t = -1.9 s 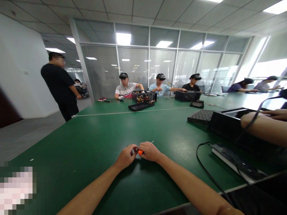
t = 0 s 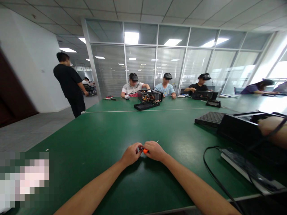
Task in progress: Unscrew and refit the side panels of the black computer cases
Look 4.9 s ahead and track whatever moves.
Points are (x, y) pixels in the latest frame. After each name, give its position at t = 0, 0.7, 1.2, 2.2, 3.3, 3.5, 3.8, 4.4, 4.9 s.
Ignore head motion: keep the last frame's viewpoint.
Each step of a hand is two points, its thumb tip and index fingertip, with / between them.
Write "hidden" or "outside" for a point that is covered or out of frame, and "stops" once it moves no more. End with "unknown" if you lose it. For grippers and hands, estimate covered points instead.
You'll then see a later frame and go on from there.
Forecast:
orange and black screwdriver: (148, 149) (148, 148) (148, 149) (156, 142) (208, 185) (229, 202) (248, 176) (171, 118) (163, 116)
open black computer case: (252, 131) (252, 131) (252, 131) (252, 131) (167, 127) (168, 127) (155, 129) (130, 132) (121, 132)
black perforated case panel: (209, 120) (209, 120) (209, 120) (209, 120) hidden hidden hidden (158, 117) (150, 114)
left hand: (141, 151)/(143, 149) (142, 151)/(143, 148) (142, 150)/(143, 149) (138, 143)/(137, 143) (156, 117)/(155, 117) (166, 120)/(166, 119) (149, 117)/(148, 116) (129, 122)/(131, 123) (109, 128)/(108, 126)
right hand: (145, 152)/(145, 151) (145, 152)/(145, 151) (145, 152)/(144, 150) (160, 132)/(157, 135) unknown

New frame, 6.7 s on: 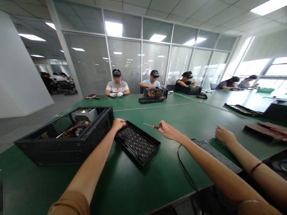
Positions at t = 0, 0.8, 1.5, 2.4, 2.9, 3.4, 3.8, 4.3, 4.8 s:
orange and black screwdriver: (153, 127) (132, 115) (127, 113) (126, 113) (127, 113) (125, 113) (135, 107) (158, 165) (157, 149)
open black computer case: (70, 136) (70, 136) (70, 136) (70, 136) (70, 136) (70, 136) (70, 136) (70, 138) (81, 124)
black perforated case panel: (137, 143) (139, 148) (140, 148) (139, 149) (138, 148) (138, 148) (136, 143) (135, 145) (134, 130)
left hand: (126, 124)/(126, 123) (127, 123)/(127, 123) (126, 122)/(127, 122) (126, 123)/(127, 123) (126, 123)/(127, 123) (126, 122)/(127, 123) (125, 122)/(127, 121) (71, 145)/(73, 140) (77, 124)/(79, 119)
right hand: (158, 129)/(158, 127) (134, 114)/(133, 113) (127, 113)/(126, 111) (124, 113)/(124, 110) (125, 109)/(126, 109) (122, 112)/(126, 110) (132, 103)/(132, 104) (149, 170)/(146, 164) (138, 148)/(142, 146)

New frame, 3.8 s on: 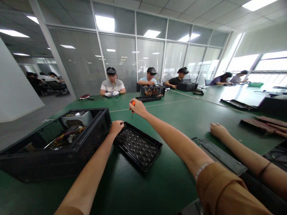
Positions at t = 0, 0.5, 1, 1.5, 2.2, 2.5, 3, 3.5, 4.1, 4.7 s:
orange and black screwdriver: (133, 107) (163, 173) (159, 152) (140, 126) (137, 134) (137, 135) (141, 140) (140, 144) (139, 149) (136, 148)
open black computer case: (61, 143) (59, 148) (72, 131) (89, 110) (96, 105) stops
black perforated case panel: (136, 145) (136, 150) (133, 132) (126, 113) (127, 107) stops
left hand: (123, 124)/(125, 123) (58, 162)/(61, 154) (67, 132)/(69, 125) (91, 106)/(91, 104) (101, 111)/(100, 112) (111, 114)/(111, 117) (119, 142)/(121, 141) (120, 155)/(123, 153) stops
right hand: (130, 103)/(130, 104) (153, 179)/(150, 171) (140, 153)/(143, 149) (129, 125)/(130, 119) (124, 135)/(126, 135) (123, 136)/(126, 136) (128, 143)/(128, 143) (130, 150)/(129, 148) (126, 154)/(125, 152) (126, 154)/(126, 152)

